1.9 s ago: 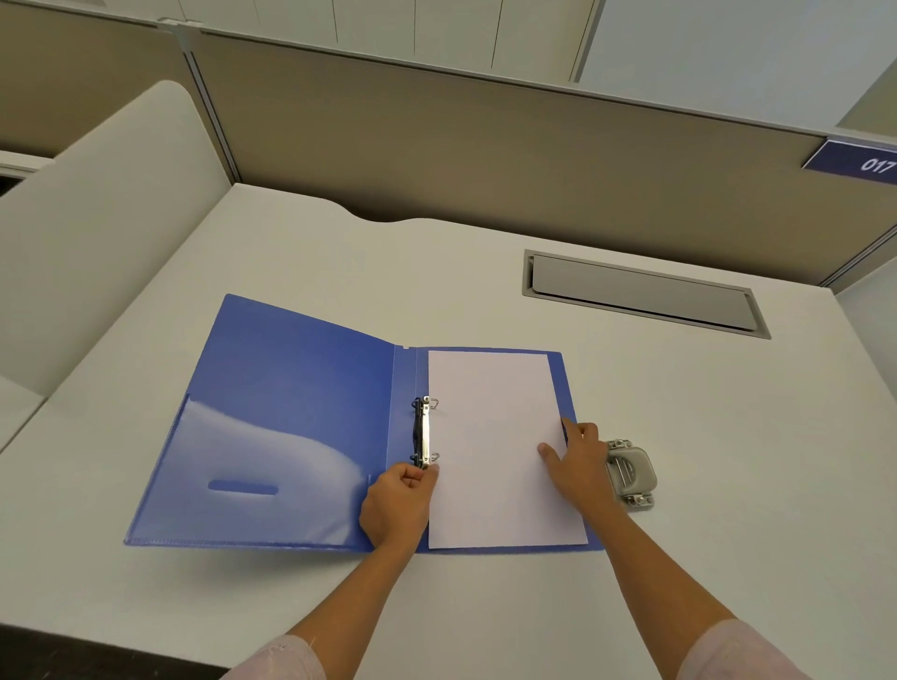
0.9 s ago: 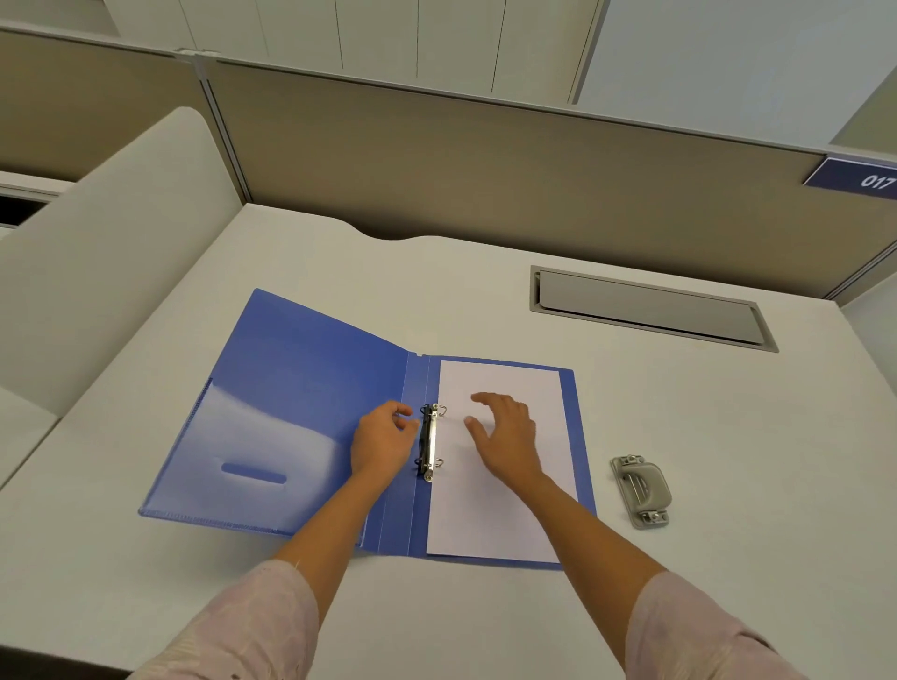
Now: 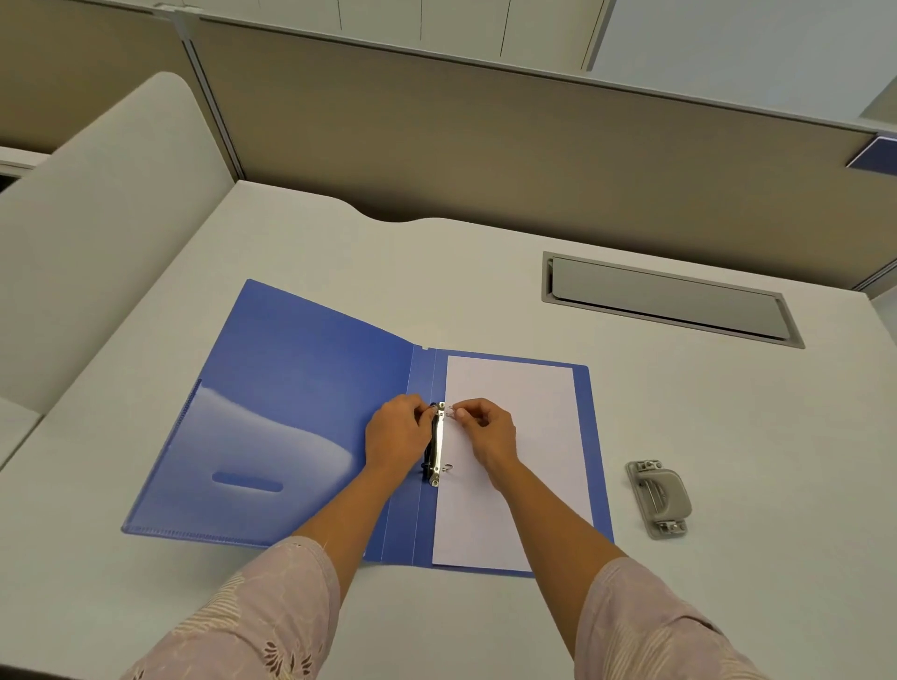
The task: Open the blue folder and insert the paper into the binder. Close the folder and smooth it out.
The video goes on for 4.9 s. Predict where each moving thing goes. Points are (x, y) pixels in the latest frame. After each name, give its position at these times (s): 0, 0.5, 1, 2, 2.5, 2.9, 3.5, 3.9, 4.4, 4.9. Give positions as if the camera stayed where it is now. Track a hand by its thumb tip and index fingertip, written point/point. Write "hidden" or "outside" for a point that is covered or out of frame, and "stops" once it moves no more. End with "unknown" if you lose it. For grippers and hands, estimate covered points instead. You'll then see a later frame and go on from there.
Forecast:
white punched paper sheets: (513, 460) (513, 460) (513, 460) (513, 460) (513, 460) (513, 460) (515, 451) (518, 451) (492, 444) (430, 437)
left hand: (430, 403)/(425, 417) (428, 407)/(427, 418) (434, 406)/(428, 415) (428, 428)/(428, 409) (472, 558)/(461, 495) (471, 543)/(460, 476) (486, 534)/(471, 473) (534, 499)/(529, 488) (472, 440)/(464, 446) (321, 412)/(306, 434)
right hand: (460, 409)/(455, 408) (454, 411)/(450, 409) (447, 410)/(446, 408) (476, 425)/(486, 413) (509, 538)/(583, 505) (516, 517)/(594, 493) (531, 533)/(580, 489) (595, 479)/(570, 477) (517, 497)/(504, 461) (526, 503)/(595, 464)

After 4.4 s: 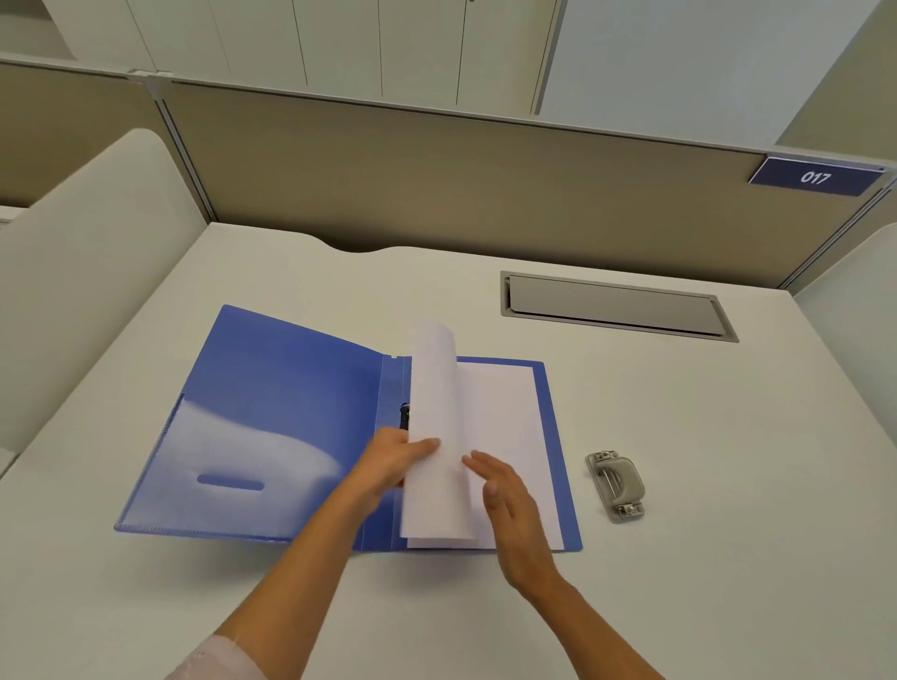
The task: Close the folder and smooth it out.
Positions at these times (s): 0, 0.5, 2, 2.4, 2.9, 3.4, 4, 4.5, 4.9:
white punched paper sheets: (455, 442) (400, 442) (445, 448) (460, 441) (396, 440) (376, 450) (421, 440) (375, 437) (350, 443)
left hand: (438, 440)/(432, 448) (295, 424)/(282, 448) (479, 432)/(478, 441) (460, 436)/(464, 443) (294, 417)/(293, 432) (246, 431)/(245, 456) (407, 405)/(413, 422) (357, 431)/(325, 401) (279, 440)/(246, 409)
right hand: (477, 483)/(466, 455) (494, 499)/(557, 458) (483, 439)/(481, 428) (480, 443)/(491, 432) (536, 451)/(545, 481) (523, 459)/(541, 447) (466, 419)/(456, 407) (446, 462)/(478, 413) (487, 498)/(543, 451)

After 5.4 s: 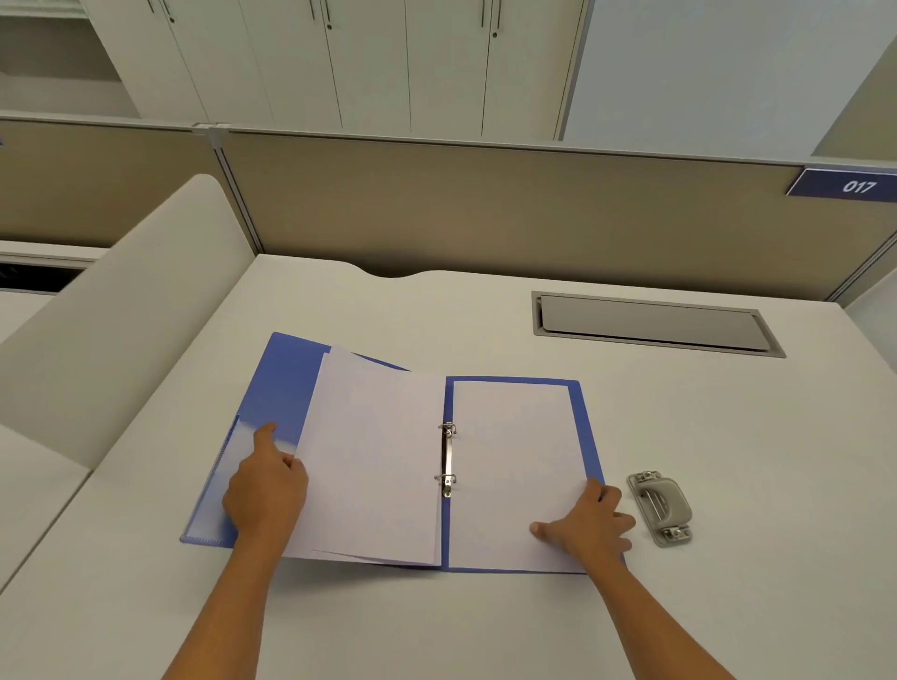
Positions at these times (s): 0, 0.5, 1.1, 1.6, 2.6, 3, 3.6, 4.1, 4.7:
white punched paper sheets: (378, 463) (433, 469) (421, 455) (374, 458) (372, 469) (372, 469) (372, 467) (396, 453) (477, 456)
left hand: (284, 457)/(267, 425) (364, 456)/(346, 430) (453, 426)/(449, 443) (335, 434)/(310, 466) (349, 465)/(289, 458) (367, 483)/(289, 467) (351, 463)/(308, 461) (391, 412)/(391, 402) (527, 461)/(520, 447)
right hand: (530, 524)/(591, 484) (531, 522)/(586, 475) (434, 478)/(431, 444) (438, 484)/(450, 447) (451, 516)/(459, 467) (448, 524)/(461, 469) (447, 525)/(461, 467) (467, 482)/(473, 458) (503, 417)/(509, 416)

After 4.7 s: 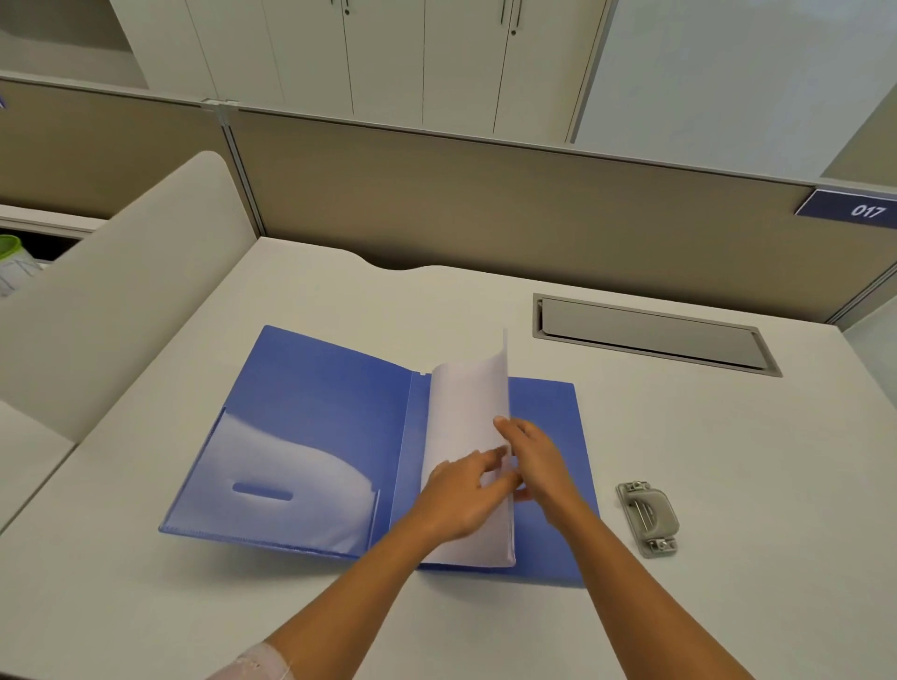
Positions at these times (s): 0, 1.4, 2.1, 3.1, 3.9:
white punched paper sheets: (468, 456) (510, 478) stops
left hand: (519, 463)/(512, 449) (430, 465)/(423, 441) (436, 455)/(429, 452) (436, 456)/(426, 461) (435, 451)/(427, 452)
right hand: (497, 418)/(503, 417) (561, 475)/(569, 468) (491, 485)/(512, 442) (489, 495)/(513, 451) (488, 494)/(511, 451)

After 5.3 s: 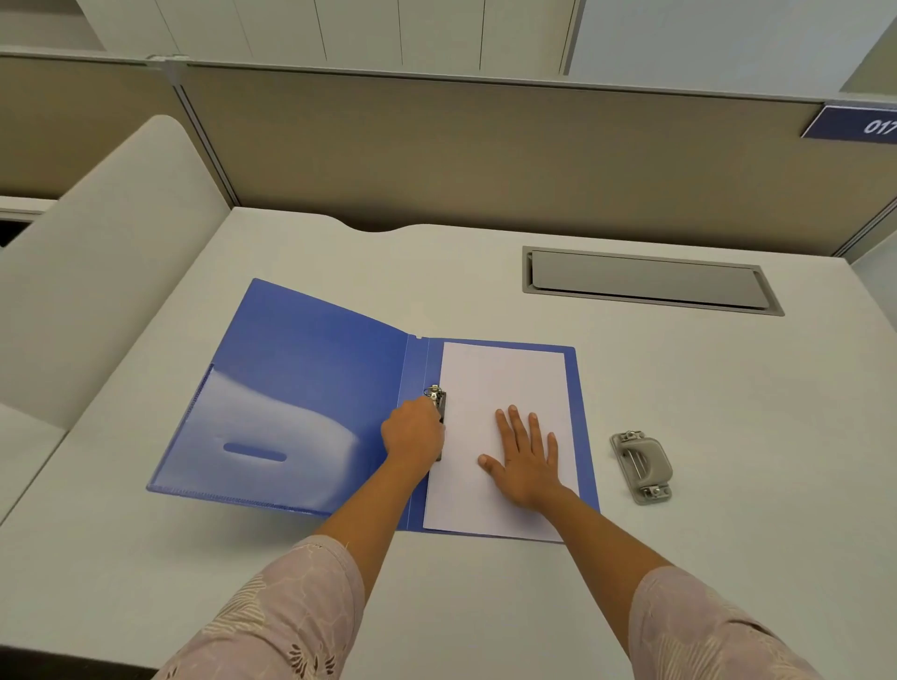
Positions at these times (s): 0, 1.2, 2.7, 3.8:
blue ring binder: (392, 428) (392, 429) (500, 430) (367, 327)
left hand: (436, 422)/(425, 418) (282, 356)/(239, 315) (522, 528)/(506, 445) (371, 404)/(365, 356)
right hand: (480, 453)/(503, 409) (484, 454)/(504, 408) (517, 527)/(536, 431) (375, 410)/(380, 360)

